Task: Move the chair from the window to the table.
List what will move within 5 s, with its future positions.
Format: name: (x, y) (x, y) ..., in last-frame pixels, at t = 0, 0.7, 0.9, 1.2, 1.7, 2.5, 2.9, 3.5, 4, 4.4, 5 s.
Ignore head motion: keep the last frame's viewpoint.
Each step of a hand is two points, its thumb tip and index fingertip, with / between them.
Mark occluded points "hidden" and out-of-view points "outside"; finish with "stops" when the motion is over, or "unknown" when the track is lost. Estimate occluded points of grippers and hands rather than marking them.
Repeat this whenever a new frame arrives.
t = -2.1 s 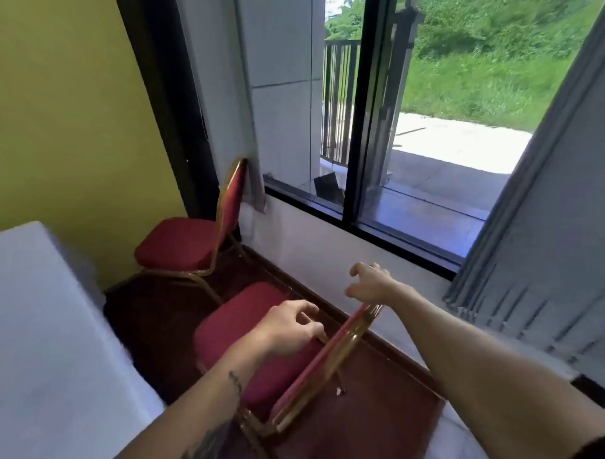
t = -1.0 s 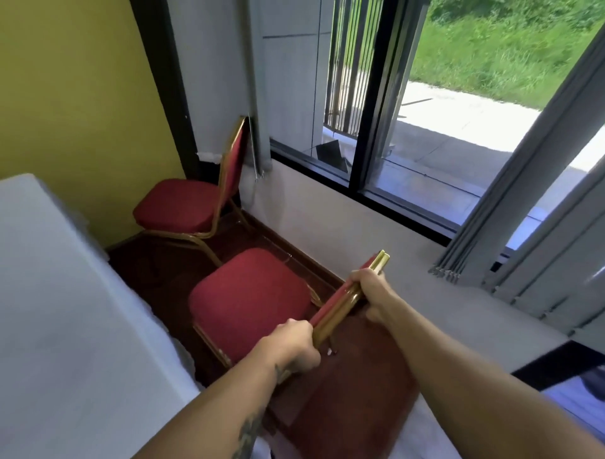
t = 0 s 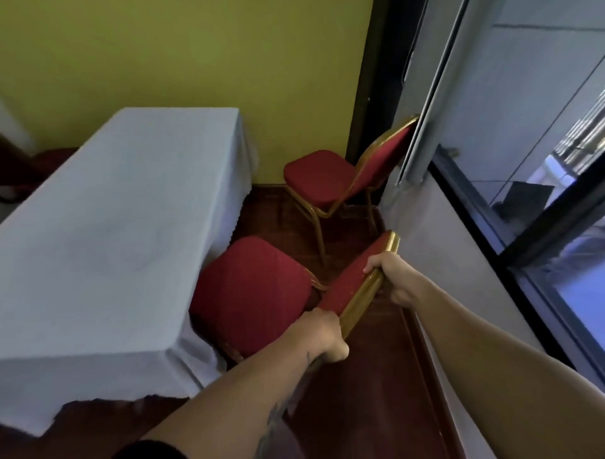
red padded chair with gold frame: (288, 298) (284, 283) (284, 278) (282, 278) (272, 266) (236, 264) (255, 264) (235, 265) stops
red padded chair with gold frame: (340, 180) (340, 180) (340, 180) (340, 180) (340, 180) (340, 180) (340, 180) (383, 126) (375, 125) (370, 122) (365, 128)
left hand: (336, 343)/(328, 328) (340, 316)/(330, 313) (347, 314)/(328, 305) (361, 299)/(342, 293) (351, 259)/(337, 259) (291, 248)/(284, 248) (303, 190)/(290, 197) (377, 125)/(369, 125) (382, 147)/(378, 151) (378, 144)/(377, 150) (384, 145)/(377, 148)
right hand: (362, 274)/(368, 262) (352, 246)/(359, 230) (352, 243)/(358, 228) (354, 232)/(355, 222) (338, 206)/(337, 197) (284, 194)/(285, 191) (300, 175)/(303, 174) (403, 121)/(399, 115) (404, 122)/(420, 125) (399, 123)/(406, 126) (384, 123)/(381, 130)

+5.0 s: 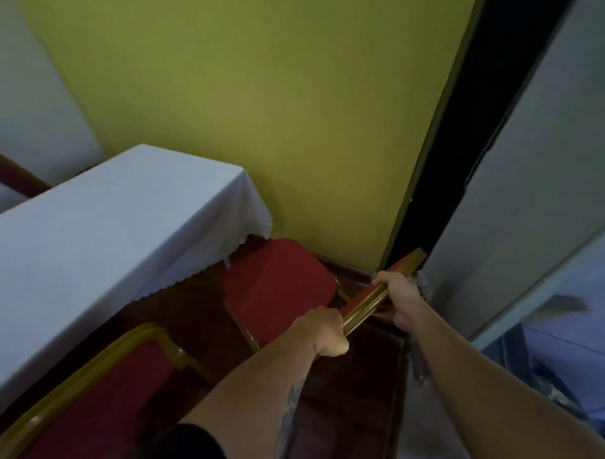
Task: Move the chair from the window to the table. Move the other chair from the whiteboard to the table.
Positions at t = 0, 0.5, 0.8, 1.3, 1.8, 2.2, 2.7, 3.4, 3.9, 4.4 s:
red padded chair with gold frame: (312, 293) (278, 295) (262, 285) (232, 274) (208, 270) (204, 267) (195, 272) (177, 259) stops
left hand: (336, 339)/(336, 330) (327, 317)/(321, 310) (305, 299)/(300, 287) (259, 285)/(256, 276) (214, 284)/(223, 270) (211, 277)/(218, 268) (173, 291)/(184, 278) outside unknown
right hand: (369, 284)/(380, 279) (341, 260)/(345, 253) (320, 247)/(324, 241) (276, 234)/(280, 231) (241, 231)/(245, 229) (236, 224)/(245, 224) (219, 246)/(225, 244) outside outside outside

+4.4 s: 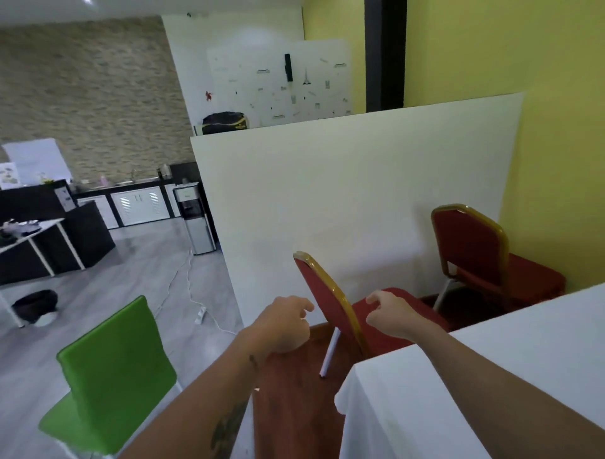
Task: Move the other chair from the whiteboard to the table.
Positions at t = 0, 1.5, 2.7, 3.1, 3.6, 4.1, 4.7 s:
red padded chair with white legs: (364, 317) (399, 337) (413, 330) (404, 327) (399, 335) (404, 337) (419, 344)
left hand: (301, 320)/(313, 305) (340, 286)/(347, 288) (348, 233)/(356, 240) (347, 243)/(342, 235) (347, 239)/(359, 237) (362, 239)/(372, 234) (384, 237)/(394, 225)
right hand: (371, 318)/(367, 301) (362, 304)/(359, 303) (334, 265)/(341, 270) (327, 262)/(335, 266) (318, 255)/(328, 258) (327, 251)/(342, 255) (345, 250)/(374, 253)

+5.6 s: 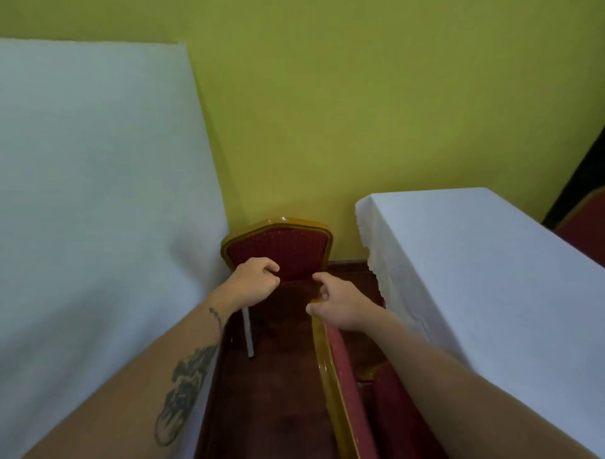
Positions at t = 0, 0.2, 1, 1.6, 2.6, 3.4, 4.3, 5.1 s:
red padded chair with white legs: (282, 257) (282, 257) (281, 253) (288, 272) (295, 288) (329, 285) (343, 281) (354, 281)
left hand: (276, 282)/(280, 275) (255, 245)/(264, 242) (258, 235)/(266, 234) (229, 250)/(238, 237) (233, 237)/(231, 233) (280, 224)/(278, 219) (311, 235)/(306, 241) (322, 232)/(315, 227)
right hand: (306, 305)/(314, 272) (298, 265)/(302, 240) (294, 243)/(299, 223) (271, 270)/(274, 252) (236, 278)/(248, 270) (271, 262)/(286, 253) (296, 263)/(311, 259) (332, 292)/(335, 286)

